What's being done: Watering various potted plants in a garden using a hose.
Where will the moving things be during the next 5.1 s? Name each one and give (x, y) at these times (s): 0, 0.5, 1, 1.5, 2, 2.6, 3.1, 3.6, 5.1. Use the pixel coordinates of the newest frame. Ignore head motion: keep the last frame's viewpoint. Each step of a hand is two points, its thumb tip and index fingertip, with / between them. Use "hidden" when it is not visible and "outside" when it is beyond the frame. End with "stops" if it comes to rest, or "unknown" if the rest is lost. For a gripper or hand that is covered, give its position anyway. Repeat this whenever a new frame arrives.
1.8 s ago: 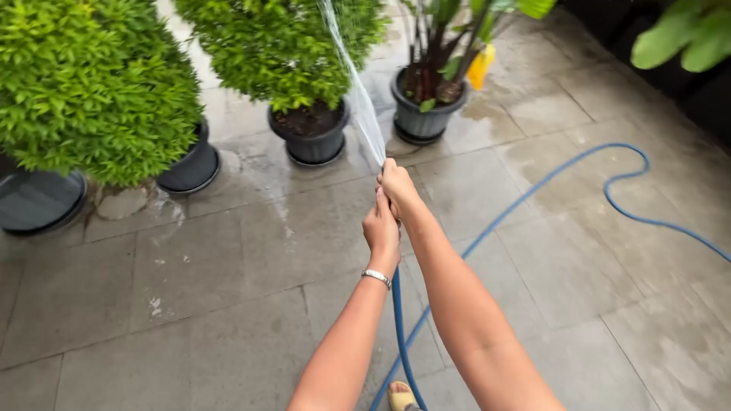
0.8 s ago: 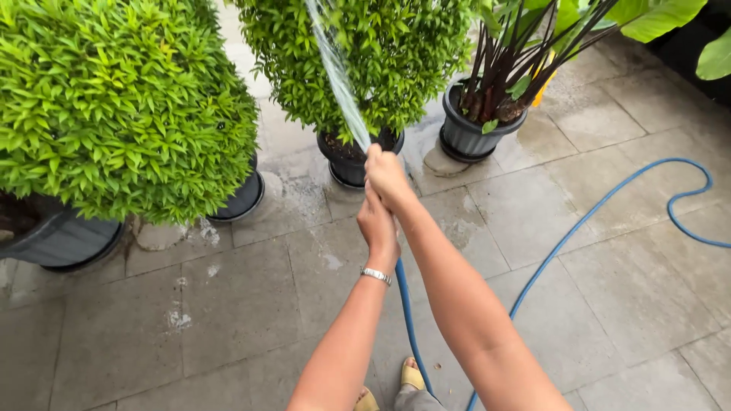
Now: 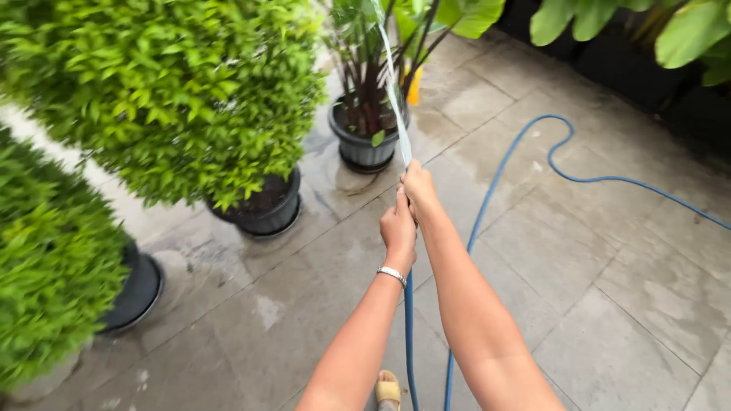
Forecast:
blue garden hose: (409, 311) (429, 304) (403, 327) (354, 356) outside outside outside outside outside
left hand: (403, 192)/(413, 219) (425, 205)/(436, 232) (397, 231)/(407, 252) (310, 271)/(326, 287) (239, 337)/(265, 345) outside outside outside outside
right hand: (410, 165)/(396, 181) (430, 191)/(417, 204) (403, 216)/(391, 230) (314, 253)/(310, 270) (253, 299)/(250, 316) outside outside outside outside

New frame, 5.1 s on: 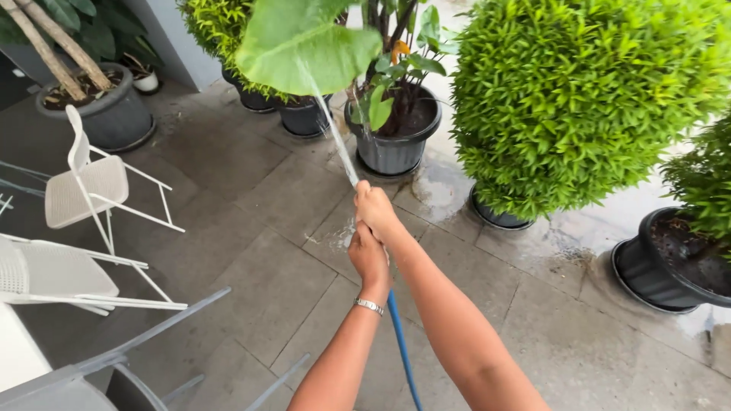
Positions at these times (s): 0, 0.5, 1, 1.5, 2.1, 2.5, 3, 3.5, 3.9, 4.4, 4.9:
blue garden hose: (399, 329) (352, 308) (363, 266) (317, 210) (255, 130) (248, 95) (223, 106) (200, 127) (168, 121) (157, 119) (161, 113)
left hand: (364, 226)/(382, 234) (354, 174)/(366, 186) (361, 164)/(369, 180) (298, 123)/(313, 136) (270, 63)/(278, 70) (272, 4)/(284, 18) (239, 26)/(252, 47) (209, 52)/(229, 70) (166, 57)/(184, 72) (166, 57)/(175, 72) (164, 56)/(170, 69)
right hand: (354, 195)/(361, 207) (367, 125)/(354, 150) (369, 130)/(358, 151) (309, 101)/(304, 119) (277, 26)/(266, 43) outside (273, 25)/(268, 43) (254, 58)/(253, 74) (195, 62)/(195, 78) (191, 60)/(188, 74) (181, 51)/(182, 66)

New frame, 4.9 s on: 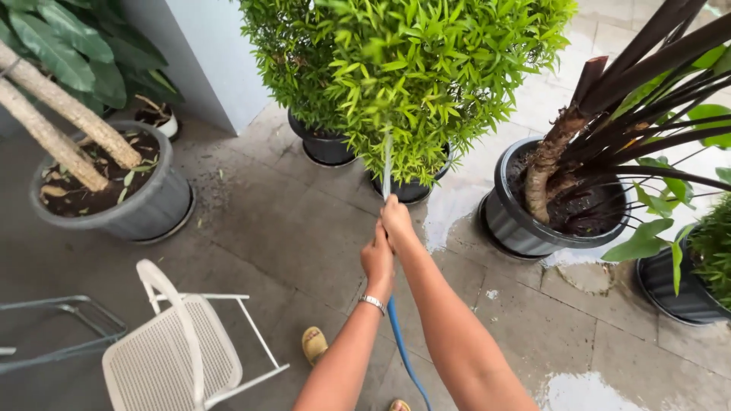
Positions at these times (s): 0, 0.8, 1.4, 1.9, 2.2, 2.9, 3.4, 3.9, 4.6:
blue garden hose: (397, 332) (316, 215) (310, 196) (277, 194) (234, 234) (175, 295) (121, 299) (115, 274) (111, 288)
left hand: (380, 223)/(395, 246) (300, 121)/(317, 136) (294, 113)/(304, 130) (265, 118)/(275, 131) (235, 137)/(247, 157) (113, 226)/(133, 237) (52, 229)/(67, 236) (31, 193)/(51, 202) (26, 213)/(46, 223)
right hand: (388, 197)/(378, 213) (301, 103)/(305, 123) (306, 95)/(300, 115) (276, 95)/(272, 118) (253, 123)/(261, 133) (157, 221)/(164, 219) (96, 213)/(109, 228) (114, 205)/(119, 204) (98, 234)/(105, 226)

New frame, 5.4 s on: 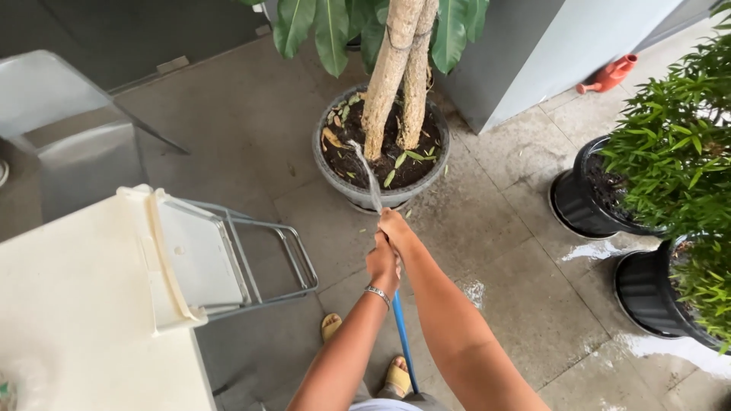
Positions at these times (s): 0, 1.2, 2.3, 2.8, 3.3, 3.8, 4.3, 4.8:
blue garden hose: (402, 328) (389, 335) (371, 318) (389, 327) (377, 322) (375, 316) (384, 301) (390, 299)
left hand: (382, 234)/(396, 253) (387, 241)/(393, 263) (350, 234)/(363, 251) (397, 230)/(400, 254) (374, 224)/(379, 246) (365, 222)/(371, 242) (376, 205)/(384, 222) (382, 202)/(392, 222)
right hand: (379, 226)/(380, 222) (395, 244)/(397, 243) (353, 211)/(350, 228) (406, 234)/(408, 233) (382, 231)/(387, 231) (380, 227)/(382, 228) (376, 200)/(385, 202) (380, 193)/(386, 198)

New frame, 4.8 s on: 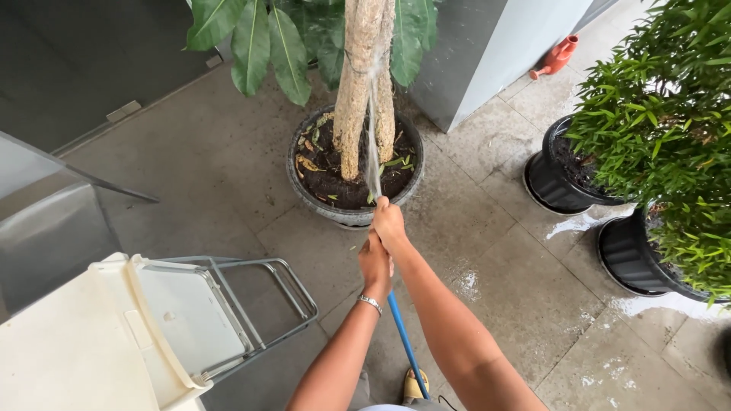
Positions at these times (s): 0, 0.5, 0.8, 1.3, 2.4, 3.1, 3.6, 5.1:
blue garden hose: (401, 326) (396, 339) (386, 339) (358, 319) (288, 176) (194, 102) (177, 83) (206, 135)
left hand: (376, 230)/(389, 248) (372, 253)/(385, 272) (350, 257)/(367, 273) (323, 228)/(336, 244) (286, 81)/(289, 111) (207, 29)/(210, 52) (201, 26)/(199, 47) (235, 102)/(239, 114)
right hand: (369, 218)/(377, 222) (373, 243)/(377, 238) (353, 234)/(354, 242) (339, 219)/(341, 221) (317, 108)/(310, 120) (248, 60)/(241, 71) (246, 56)/(237, 66) (263, 110)/(265, 116)

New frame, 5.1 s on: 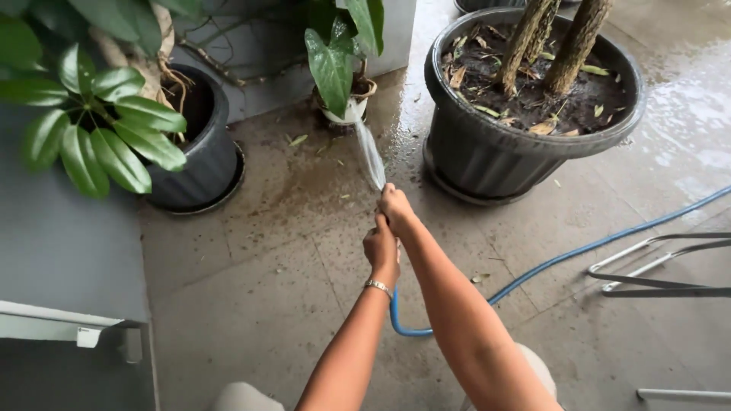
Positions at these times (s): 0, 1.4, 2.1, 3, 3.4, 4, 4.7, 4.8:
blue garden hose: (396, 324) (322, 336) (315, 334) (329, 327) (340, 316) (330, 327) (320, 332) (318, 331)
left hand: (384, 214)/(394, 228) (246, 289)/(272, 285) (228, 301)/(254, 293) (256, 274)/(282, 280) (268, 255)/(295, 263) (253, 281)/(284, 282) (242, 293)/(269, 289) (241, 293)/(267, 288)
right hand: (379, 197)/(382, 204) (246, 248)/(246, 271) (230, 251)/(231, 274) (252, 233)/(251, 255) (268, 213)/(267, 233) (252, 233)/(252, 259) (238, 246)/(238, 271) (236, 247)/(237, 271)

